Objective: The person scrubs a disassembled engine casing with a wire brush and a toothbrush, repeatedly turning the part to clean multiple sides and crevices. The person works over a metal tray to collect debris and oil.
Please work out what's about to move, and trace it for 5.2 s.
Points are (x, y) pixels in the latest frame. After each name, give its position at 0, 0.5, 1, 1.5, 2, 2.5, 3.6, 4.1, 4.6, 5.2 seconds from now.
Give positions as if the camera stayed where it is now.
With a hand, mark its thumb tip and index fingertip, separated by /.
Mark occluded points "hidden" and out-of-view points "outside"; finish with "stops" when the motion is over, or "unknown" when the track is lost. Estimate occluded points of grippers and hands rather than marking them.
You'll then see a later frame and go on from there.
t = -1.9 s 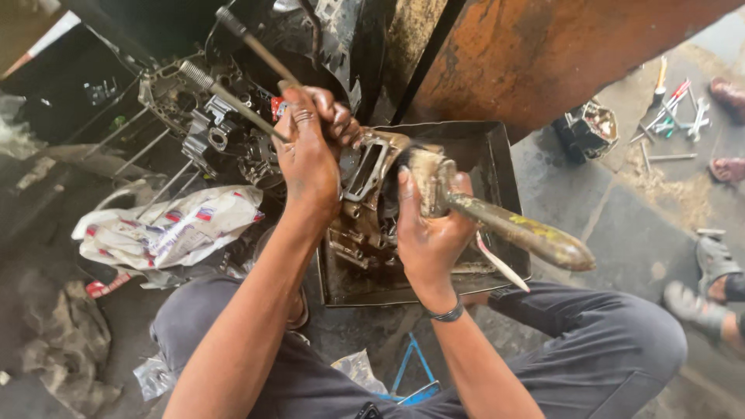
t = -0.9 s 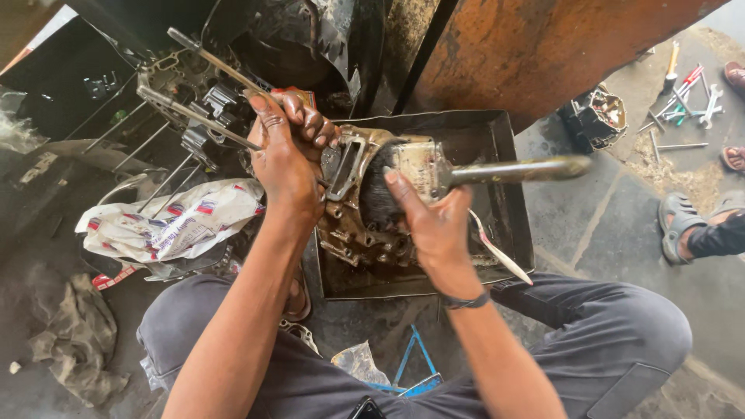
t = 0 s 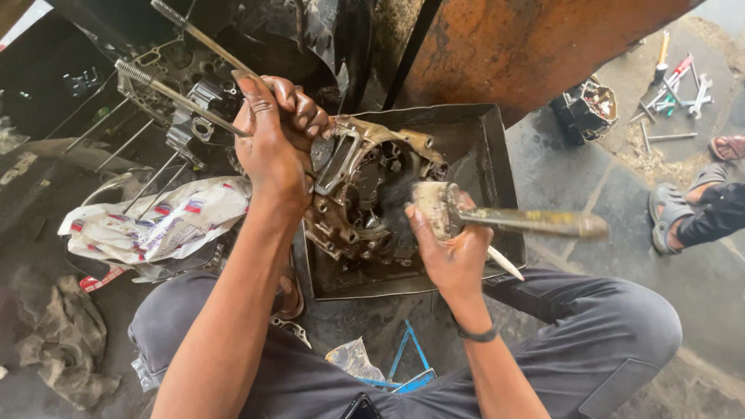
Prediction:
wide brush with worn yellow handle: (463, 215) (442, 208) (432, 195) (424, 228) (431, 236) (466, 215) (455, 183) (472, 173) (475, 242) (480, 248)
left hand: (244, 77)/(287, 103) (246, 62)/(286, 89) (259, 63)/(300, 90) (261, 61)/(298, 88) (280, 58)/(314, 89) (292, 59)/(327, 90) (254, 78)/(294, 106) (244, 78)/(287, 104) (239, 70)/(280, 93) (215, 86)/(254, 103)
right hand: (409, 210)/(422, 196) (401, 223)/(410, 206) (393, 226)/(397, 201) (411, 231)/(405, 215) (431, 212)/(418, 195) (459, 177)/(458, 173) (393, 181)/(417, 157) (424, 167)/(444, 149) (428, 233)/(440, 220) (435, 241)/(439, 228)

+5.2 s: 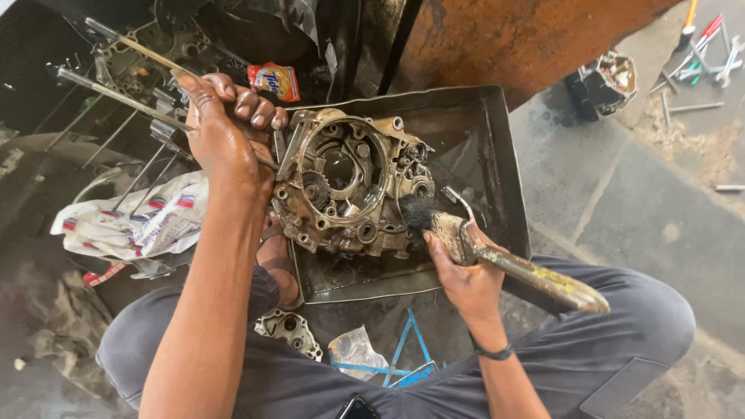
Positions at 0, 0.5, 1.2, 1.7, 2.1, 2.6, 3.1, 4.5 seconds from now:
metal engine casing with long studs: (352, 180) (347, 177) (340, 174) (348, 175) (352, 181) (350, 181) (350, 181) (386, 158)
wide brush with worn yellow handle: (480, 248) (482, 245) (438, 190) (488, 188) (481, 157) (485, 180) (484, 218) (496, 194)
left hand: (179, 80)/(225, 97) (173, 81)/(218, 97) (175, 69)/(221, 88) (191, 80)/(232, 96) (191, 94)/(232, 107) (189, 107)/(229, 117) (187, 112)/(230, 122) (299, 74)/(255, 57)
right hand: (431, 241)/(436, 226) (443, 238)/(449, 225) (401, 185)/(413, 172) (441, 187)/(452, 174) (443, 157)/(455, 136) (439, 181)/(450, 173) (445, 214)/(455, 209) (465, 184)/(487, 181)

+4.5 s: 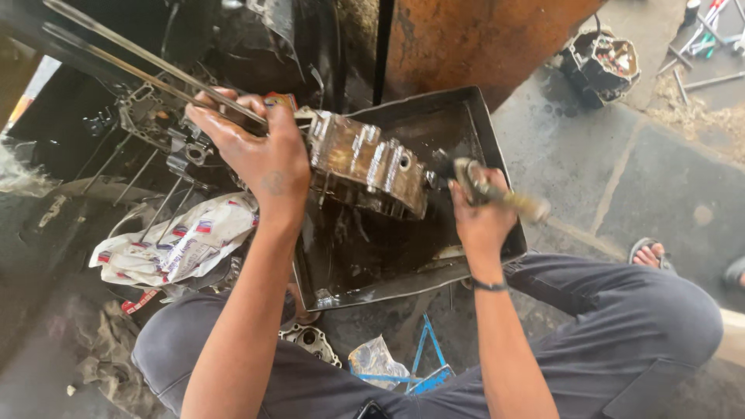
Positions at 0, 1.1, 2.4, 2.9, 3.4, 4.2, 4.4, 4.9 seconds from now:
metal engine casing with long studs: (361, 165) (359, 157) (344, 161) (324, 160) (356, 164) (362, 162) (356, 166) (349, 186)
wide brush with worn yellow handle: (484, 190) (491, 184) (467, 192) (452, 201) (480, 191) (515, 198) (451, 167) (403, 200)
left hand: (272, 99)/(230, 90) (280, 110)/(225, 91) (261, 112)/(226, 109) (231, 124)/(200, 119) (268, 113)/(226, 113) (280, 113)/(243, 112) (293, 98)/(253, 98) (304, 98)/(264, 100)
right hand: (453, 184)/(474, 178) (422, 172)/(440, 155) (413, 177)/(434, 157) (399, 183)/(413, 172) (424, 186)/(451, 167) (437, 197)/(463, 173) (385, 175)/(388, 157) (352, 195)/(342, 153)

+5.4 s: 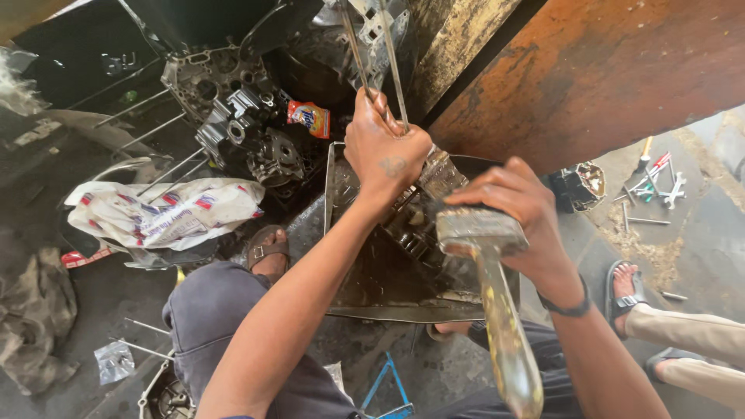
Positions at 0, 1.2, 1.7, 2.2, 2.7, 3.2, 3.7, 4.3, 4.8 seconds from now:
metal engine casing with long studs: (419, 209) (420, 215) (413, 211) (420, 216) (402, 223) (399, 224) (399, 217) (372, 208) (359, 213)
wide brush with worn yellow handle: (484, 247) (473, 197) (464, 239) (497, 135) (473, 164) (465, 192) (491, 220) (495, 274) (476, 242)
left hand: (407, 129)/(385, 115) (401, 131)/(374, 126) (406, 131)/(378, 125) (398, 126)/(380, 111) (380, 135)/(364, 125) (374, 135)/(360, 121) (373, 135)/(357, 117) (333, 131)/(315, 107) (316, 131)/(301, 110)
right hand: (442, 245)/(450, 200) (450, 178)/(445, 161) (437, 231)/(449, 193) (438, 164)/(456, 132) (420, 191)/(432, 163) (428, 213)/(435, 187) (434, 220)/(453, 200) (446, 254)/(456, 246) (435, 259)/(449, 230)

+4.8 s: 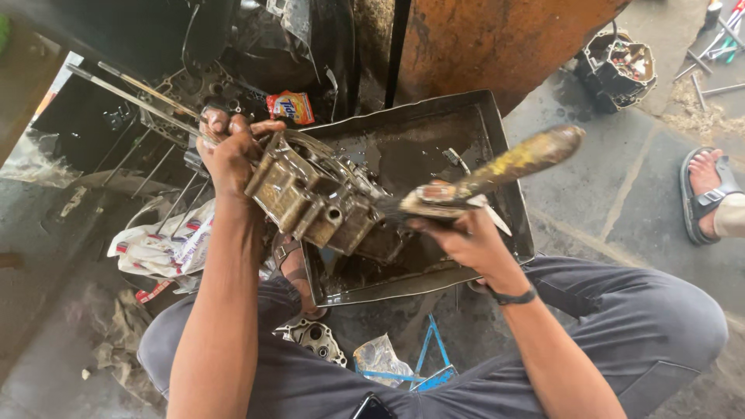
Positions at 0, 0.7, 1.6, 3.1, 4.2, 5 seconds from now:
metal engine casing with long studs: (324, 200) (318, 163) (325, 152) (340, 211) (334, 206) (358, 191)
wide brush with worn yellow handle: (460, 194) (493, 175) (470, 203) (506, 210) (482, 208) (508, 188)
left hand: (248, 132)/(220, 118) (218, 145)/(209, 158) (221, 148)/(207, 159) (232, 113)/(261, 114) (312, 170)/(267, 152) (313, 211)/(294, 159)
right hand: (419, 225)/(426, 190) (425, 176)/(444, 162) (423, 177)/(445, 163) (462, 211)/(474, 189) (449, 224)/(458, 202) (446, 183)/(459, 157)

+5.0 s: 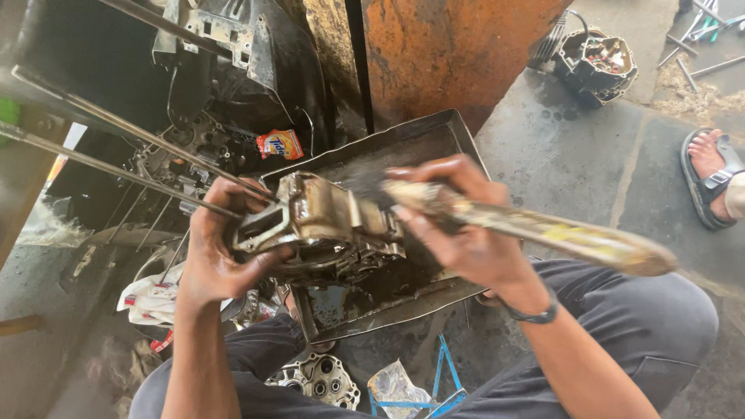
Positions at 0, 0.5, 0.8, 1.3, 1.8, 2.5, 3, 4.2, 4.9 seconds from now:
metal engine casing with long studs: (326, 227) (305, 213) (296, 231) (307, 227) (309, 220) (303, 223) (310, 220) (305, 211) (309, 208)
wide brush with worn yellow handle: (463, 209) (414, 246) (381, 261) (436, 210) (457, 231) (466, 233) (456, 195) (415, 274) (399, 296)
left hand: (283, 252)/(259, 205) (294, 226)/(258, 199) (300, 241)/(260, 216) (293, 239)/(252, 209) (298, 231)/(257, 204) (281, 223)/(243, 203) (268, 226)/(229, 207) (241, 187)/(228, 193) (239, 179)/(229, 188)
right hand: (403, 212)/(411, 185) (368, 243)/(344, 213) (350, 261)/(327, 224) (380, 222)/(369, 200) (411, 236)/(392, 212) (412, 238)/(410, 220) (410, 209)/(413, 191) (394, 260)/(391, 243) (449, 230)/(454, 208)

